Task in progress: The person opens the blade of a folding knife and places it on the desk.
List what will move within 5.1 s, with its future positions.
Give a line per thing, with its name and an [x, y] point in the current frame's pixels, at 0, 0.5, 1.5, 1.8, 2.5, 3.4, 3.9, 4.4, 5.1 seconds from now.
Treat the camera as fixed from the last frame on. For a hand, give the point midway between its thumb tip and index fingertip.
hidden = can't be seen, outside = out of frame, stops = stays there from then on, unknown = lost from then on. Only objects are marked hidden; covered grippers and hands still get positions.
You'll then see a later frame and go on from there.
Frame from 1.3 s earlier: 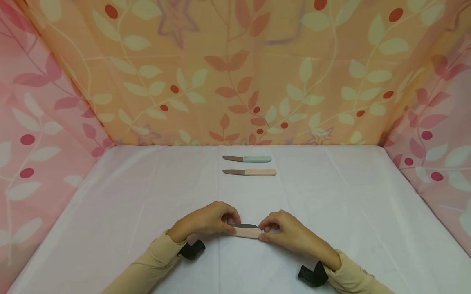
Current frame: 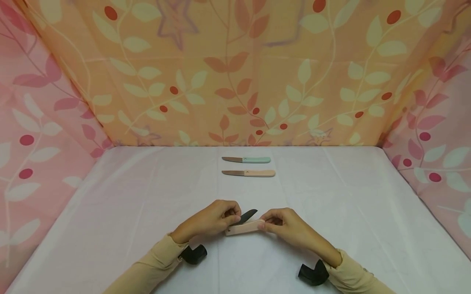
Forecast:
pink folding knife: [244, 226] [244, 231] [243, 235] [243, 235] [246, 228] [249, 221] [248, 223] [250, 226] [253, 218]
left hand: [239, 222] [244, 226] [249, 229] [248, 229] [242, 217] [236, 211] [239, 213] [240, 216] [238, 209]
right hand: [258, 227] [256, 230] [253, 232] [253, 232] [259, 223] [265, 216] [263, 220] [262, 222] [267, 214]

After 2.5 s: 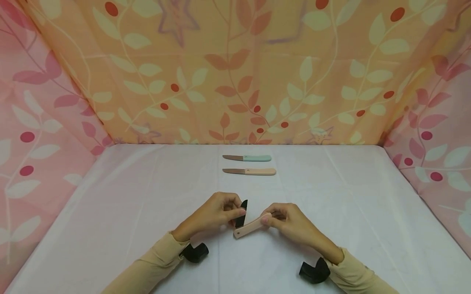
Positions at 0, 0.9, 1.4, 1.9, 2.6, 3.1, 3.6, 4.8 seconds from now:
pink folding knife: [247, 226] [249, 220] [248, 222] [250, 224] [253, 217] [256, 210] [258, 201] [257, 198]
left hand: [242, 216] [237, 209] [239, 211] [241, 214] [238, 208] [237, 205] [236, 202] [233, 201]
right hand: [260, 222] [265, 214] [264, 219] [262, 221] [267, 212] [271, 205] [276, 198] [277, 196]

